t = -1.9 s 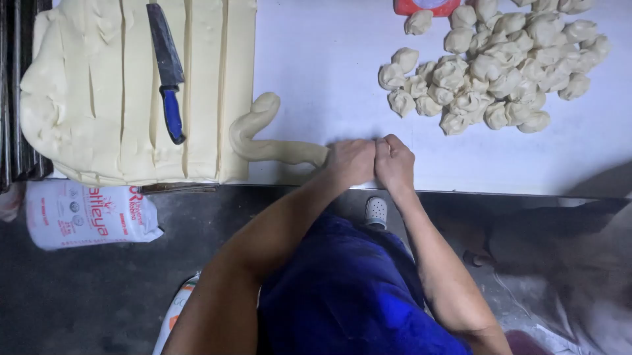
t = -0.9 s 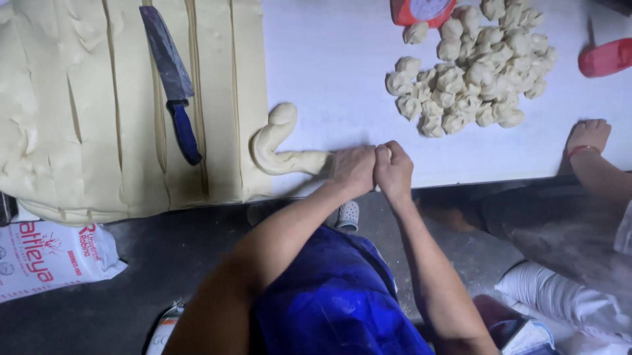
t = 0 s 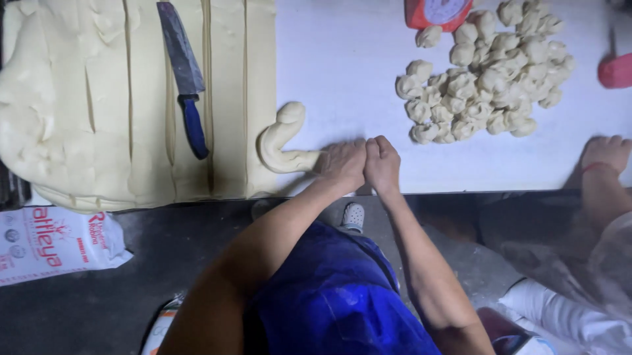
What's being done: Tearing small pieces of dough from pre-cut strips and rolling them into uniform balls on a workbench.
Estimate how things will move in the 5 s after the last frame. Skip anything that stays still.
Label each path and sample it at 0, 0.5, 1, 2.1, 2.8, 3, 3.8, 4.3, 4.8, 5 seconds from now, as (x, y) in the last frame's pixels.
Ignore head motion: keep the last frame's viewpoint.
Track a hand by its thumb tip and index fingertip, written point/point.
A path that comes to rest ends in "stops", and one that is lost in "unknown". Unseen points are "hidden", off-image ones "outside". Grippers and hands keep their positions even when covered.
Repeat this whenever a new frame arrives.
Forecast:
rolled dough rope: (286, 161) (290, 158) (287, 151) (289, 141) (349, 162) (366, 155) (357, 161) (344, 161) (344, 163) (343, 157)
left hand: (358, 171)/(360, 153) (343, 161)/(340, 138) (353, 146)/(352, 148) (364, 170)/(361, 125) (327, 136)/(311, 139) (349, 152)/(351, 124) (397, 175)/(399, 157) (400, 175)/(403, 166) (405, 184)/(420, 147) (375, 168)/(375, 150)
right hand: (374, 140)/(367, 146) (410, 131)/(405, 133) (366, 176)/(358, 179) (406, 140)/(432, 115) (379, 181)/(389, 149) (352, 158)/(350, 140) (416, 178)/(424, 162) (417, 155)/(408, 159) (562, 196)/outside (452, 139)/(455, 137)

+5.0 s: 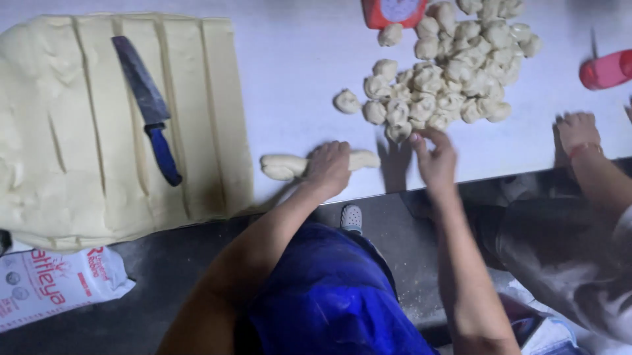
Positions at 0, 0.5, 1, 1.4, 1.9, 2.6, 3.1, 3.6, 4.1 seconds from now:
rolled dough rope: (314, 164) (303, 165) (301, 155) (286, 166) (299, 154) (278, 155) (277, 161) (281, 137) (296, 158)
left hand: (347, 171)/(345, 153) (359, 172)/(359, 163) (327, 164)/(324, 139) (327, 170)/(328, 152) (312, 156)/(310, 139) (315, 139)/(315, 142) (281, 175)/(275, 145) (310, 122)/(303, 130) (284, 167)/(284, 145)
right hand: (414, 135)/(418, 132) (369, 144)/(361, 155) (421, 107)/(425, 94) (337, 141)/(335, 148) (377, 115)/(387, 95) (332, 209)/(323, 207) (285, 141)/(283, 146) (317, 177)/(310, 180) (300, 172)/(302, 148)

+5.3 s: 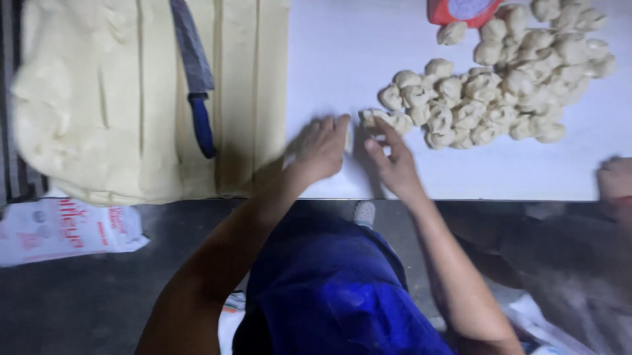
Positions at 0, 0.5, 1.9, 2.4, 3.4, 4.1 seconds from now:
long cut dough strip: (272, 91) (272, 91) (272, 91) (272, 91) (236, 83) (237, 168)
left hand: (337, 153)/(344, 119) (347, 158)/(347, 143) (356, 150)/(339, 151) (346, 147)/(341, 150) outside (285, 114)/(294, 77)
right hand: (368, 139)/(376, 119) (359, 130)/(352, 134) (365, 128)/(383, 107) (443, 45)/(469, 34) (227, 8)/outside (278, 134)/(287, 125)

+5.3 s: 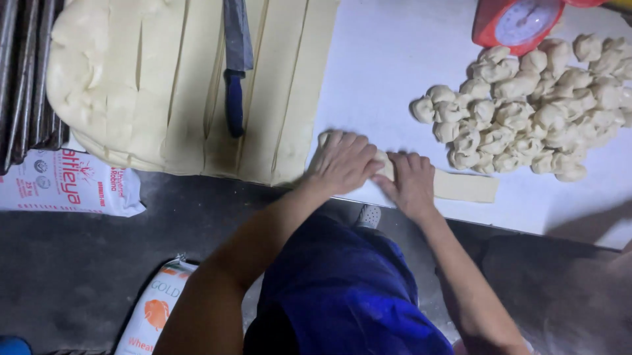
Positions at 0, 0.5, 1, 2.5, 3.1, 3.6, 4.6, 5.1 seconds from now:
long cut dough strip: (415, 179) (413, 170) (428, 180) (342, 163) (346, 155) (360, 153) (389, 176) (393, 172)
left hand: (381, 166)/(368, 156) (394, 132)/(390, 109) (422, 208)/(439, 156) (412, 192)/(400, 179) (420, 149)/(416, 131) (385, 156)/(359, 153) (385, 204)/(402, 156) (403, 175)/(410, 151)
right hand: (373, 179)/(391, 156) (386, 159)/(391, 138) (495, 190)/(515, 179) (410, 198)/(414, 176) (415, 160)/(416, 140) (385, 182)/(397, 162) (405, 204)/(425, 167) (404, 183)/(411, 158)

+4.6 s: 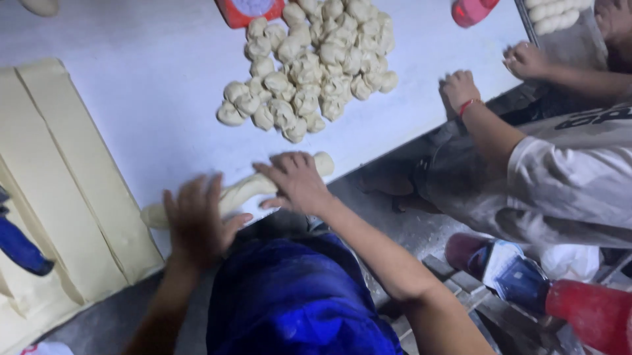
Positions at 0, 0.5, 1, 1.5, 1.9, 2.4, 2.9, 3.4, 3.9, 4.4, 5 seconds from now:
long cut dough strip: (240, 192) (239, 187) (246, 184) (240, 195) (225, 200) (229, 199) (240, 191) (213, 199) (219, 202) (214, 197) (208, 205)
small dough piece: hidden hidden hidden hidden hidden hidden hidden hidden hidden (322, 138) (311, 145)
left hand: (248, 221)/(220, 176) (241, 188)/(229, 165) (258, 179)/(243, 162) (305, 183)/(299, 166) (292, 194)/(288, 172) (311, 175)/(304, 173) (302, 188)/(286, 151) (268, 189)/(261, 170) (284, 182)/(280, 177) (252, 181)/(249, 159) (265, 187)/(266, 183)
right hand: (260, 210)/(257, 166) (246, 194)/(240, 167) (286, 169)/(282, 157) (319, 180)/(320, 156) (303, 159)/(301, 165) (307, 152)/(304, 159) (337, 164)/(339, 135) (283, 161)/(286, 143) (286, 158)/(283, 163) (322, 154)/(327, 139) (274, 164)/(271, 173)

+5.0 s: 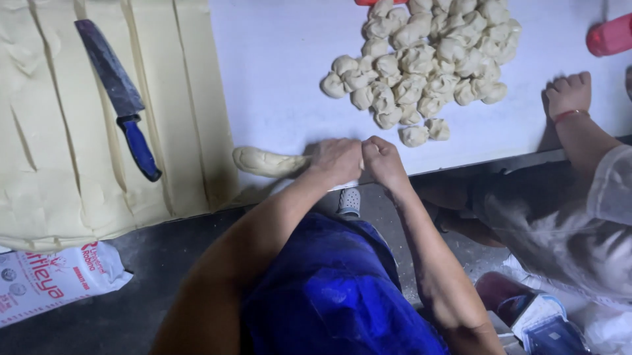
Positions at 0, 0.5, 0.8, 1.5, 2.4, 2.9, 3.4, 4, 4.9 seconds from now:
long cut dough strip: (296, 164) (292, 160) (280, 169) (284, 157) (277, 155) (272, 162) (279, 152) (280, 151) (277, 163)
left hand: (354, 162)/(355, 159) (327, 167)/(324, 149) (333, 167)/(331, 149) (312, 167)/(306, 149) (290, 169)/(283, 142) (311, 161)/(308, 146) (288, 167)/(276, 146) (296, 156)/(293, 137) (268, 173)/(263, 154)
right hand: (368, 143)/(361, 151) (370, 129)/(366, 128) (337, 138)/(332, 147) (364, 128)/(354, 117) (362, 119)/(359, 114) (308, 127)/(307, 136) (357, 127)/(355, 119) (289, 128)/(290, 132) (287, 177)/(291, 152)

